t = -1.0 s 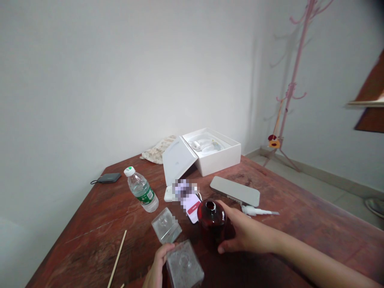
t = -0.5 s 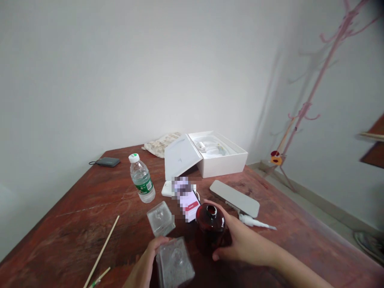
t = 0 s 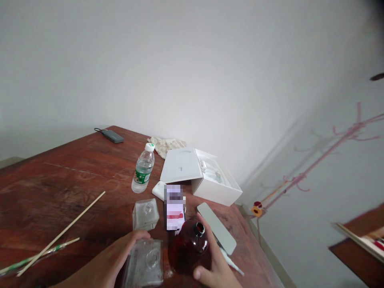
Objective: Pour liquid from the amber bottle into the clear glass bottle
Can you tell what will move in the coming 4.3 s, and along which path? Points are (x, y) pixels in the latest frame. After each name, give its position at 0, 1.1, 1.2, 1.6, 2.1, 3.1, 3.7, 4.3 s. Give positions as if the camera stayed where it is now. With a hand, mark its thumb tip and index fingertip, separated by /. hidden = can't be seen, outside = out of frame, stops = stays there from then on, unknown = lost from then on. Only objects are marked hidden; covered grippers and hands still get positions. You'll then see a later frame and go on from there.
left hand: outside/(144, 237) outside/(151, 240) outside/(151, 240) outside/(150, 244) outside/(150, 246) outside/(147, 240) stops
right hand: (196, 278)/(194, 218) (227, 234)/(200, 213) (227, 234)/(199, 213) (220, 236)/(199, 214) (217, 235)/(202, 216) (217, 223)/(208, 233) (206, 227)/(206, 236) (208, 225)/(206, 232)

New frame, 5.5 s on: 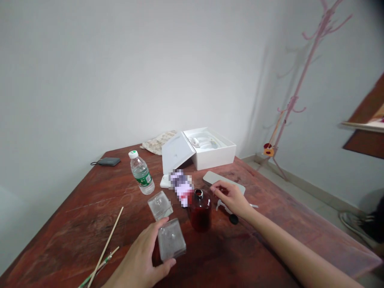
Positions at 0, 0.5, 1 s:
square clear glass bottle: (172, 240) (172, 240) (184, 240)
left hand: (165, 260)/(167, 220) (168, 262)/(167, 225) (182, 266)/(173, 212)
right hand: (210, 188)/(211, 194) (216, 181)/(217, 188) (226, 244)/(209, 212)

